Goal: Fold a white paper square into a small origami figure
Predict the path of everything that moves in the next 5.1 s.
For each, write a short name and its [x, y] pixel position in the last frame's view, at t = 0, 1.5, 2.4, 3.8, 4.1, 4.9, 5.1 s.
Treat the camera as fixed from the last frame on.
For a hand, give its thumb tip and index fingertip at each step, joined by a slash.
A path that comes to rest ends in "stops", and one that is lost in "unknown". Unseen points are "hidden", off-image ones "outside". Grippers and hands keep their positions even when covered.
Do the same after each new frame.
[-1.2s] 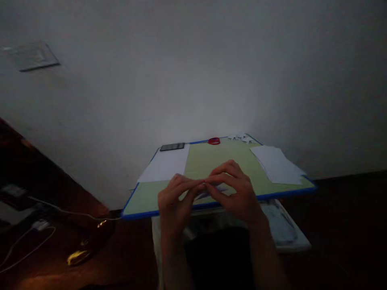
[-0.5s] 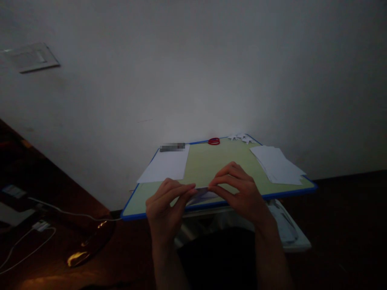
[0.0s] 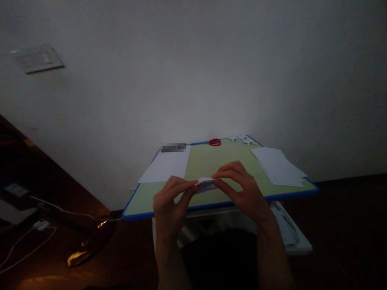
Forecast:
small folded white paper: [206, 184] [210, 188] [210, 191] [211, 200] [209, 200] [201, 187] [199, 183]
left hand: [198, 188]/[200, 185] [207, 192]/[211, 190] [207, 191]/[208, 191] [206, 194]/[206, 196] [196, 194]/[195, 196] [187, 181]/[186, 185] [185, 178]/[183, 180]
right hand: [216, 182]/[212, 178] [212, 191]/[211, 189] [212, 191]/[211, 191] [218, 192]/[219, 195] [223, 193]/[224, 196] [215, 185]/[213, 173] [208, 186]/[206, 166]

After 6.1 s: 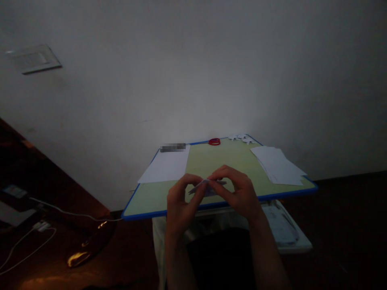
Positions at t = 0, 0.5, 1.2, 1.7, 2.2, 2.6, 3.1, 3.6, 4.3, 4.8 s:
small folded white paper: [207, 187] [208, 192] [207, 193] [198, 189] [206, 182] [207, 180] [208, 182] [203, 185] [201, 196] [198, 196]
left hand: [205, 187]/[203, 186] [205, 188]/[205, 189] [195, 186]/[194, 187] [185, 178]/[182, 175] [199, 180]/[205, 173] [203, 184]/[200, 180] [203, 184]/[201, 185] [202, 183]/[197, 183] [198, 185]/[196, 187] [189, 179]/[191, 186]
right hand: [211, 183]/[210, 184] [211, 185]/[211, 188] [219, 184]/[219, 188] [211, 198]/[210, 170] [212, 187]/[209, 175] [215, 178]/[219, 177] [212, 178]/[205, 173] [208, 184]/[204, 180] [205, 189]/[202, 189] [201, 190]/[202, 190]

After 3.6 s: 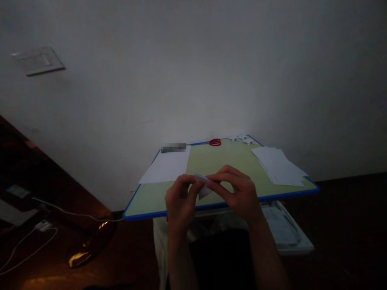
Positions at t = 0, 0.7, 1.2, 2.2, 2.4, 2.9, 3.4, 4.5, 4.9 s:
small folded white paper: [204, 186] [202, 196] [199, 196] [207, 181] [210, 182] [202, 180] [201, 192] [204, 190] [208, 196]
left hand: [202, 183]/[198, 184] [199, 185]/[197, 188] [190, 180]/[192, 187] [201, 182]/[197, 185] [205, 184]/[202, 188] [197, 179]/[197, 184] [196, 178]/[195, 193] [200, 179]/[201, 184] [207, 185]/[206, 191]
right hand: [209, 184]/[205, 180] [205, 190]/[202, 190] [202, 191]/[203, 190] [213, 176]/[211, 177] [212, 177]/[208, 174] [207, 180]/[204, 181] [202, 186]/[199, 190] [209, 181]/[205, 183] [208, 186]/[216, 192]

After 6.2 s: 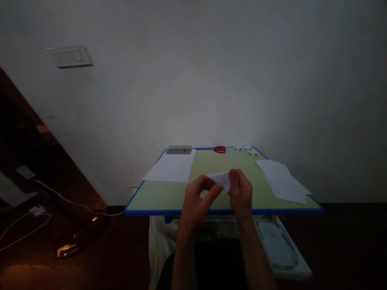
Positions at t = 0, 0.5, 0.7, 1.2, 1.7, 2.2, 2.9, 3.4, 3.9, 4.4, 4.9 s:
small folded white paper: [222, 180] [207, 184] [201, 187] [200, 188] [204, 176] [205, 177] [202, 179] [208, 177] [211, 174] [206, 178] [202, 180]
left hand: [222, 185]/[218, 187] [200, 173]/[202, 185] [195, 172]/[197, 186] [195, 174]/[197, 186] [203, 176]/[198, 171] [203, 177]/[205, 170] [192, 177]/[201, 172] [201, 177]/[204, 171] [197, 176]/[209, 174] [211, 187]/[197, 167] [213, 185]/[206, 179]
right hand: [232, 170]/[231, 184] [213, 179]/[213, 175] [204, 189]/[208, 191] [201, 190]/[208, 200] [207, 182]/[210, 190] [203, 190]/[205, 178] [210, 187]/[211, 178] [218, 181]/[214, 177] [220, 180]/[218, 178] [216, 180]/[216, 167] [216, 181]/[215, 180]

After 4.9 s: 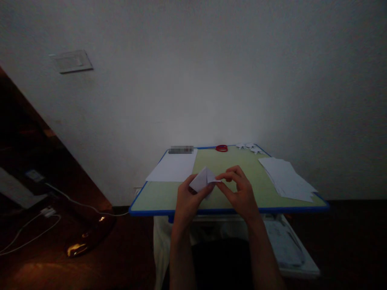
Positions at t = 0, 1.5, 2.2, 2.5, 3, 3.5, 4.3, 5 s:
small folded white paper: [204, 180] [216, 186] [217, 183] [216, 183] [212, 186] stops
left hand: [214, 185]/[207, 178] [212, 183]/[208, 184] [213, 183]/[213, 183] [217, 185]/[217, 184] [209, 178]/[208, 179] [212, 180]/[211, 180] stops
right hand: [217, 181]/[216, 180] [220, 176]/[217, 172] [218, 183]/[215, 170] [218, 180]/[214, 175] [213, 182]/[211, 179] [215, 179]/[214, 181] stops

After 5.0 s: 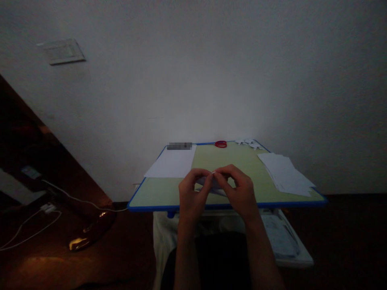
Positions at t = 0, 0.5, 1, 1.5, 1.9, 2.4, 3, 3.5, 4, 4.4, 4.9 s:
small folded white paper: [214, 183] [214, 184] [214, 187] [213, 185] [213, 186] [214, 191] [214, 185] [214, 185] [212, 184] [208, 184] [211, 192]
left hand: [212, 176]/[210, 177] [214, 179]/[210, 174] [212, 180]/[210, 180] [216, 185]/[211, 182] [216, 185]/[211, 182] [212, 179]/[211, 182] [216, 186]/[213, 179] [217, 187]/[213, 176] [208, 178]/[205, 180] [204, 177]/[202, 178] [210, 183]/[209, 183]
right hand: [216, 174]/[214, 177] [217, 175]/[216, 178] [217, 177]/[215, 180] [216, 177]/[216, 179] [217, 177]/[216, 181] [214, 177]/[213, 179] [217, 174]/[215, 177] [217, 174]/[216, 176] [223, 176]/[218, 173] [224, 188]/[215, 181] [223, 194]/[213, 195]

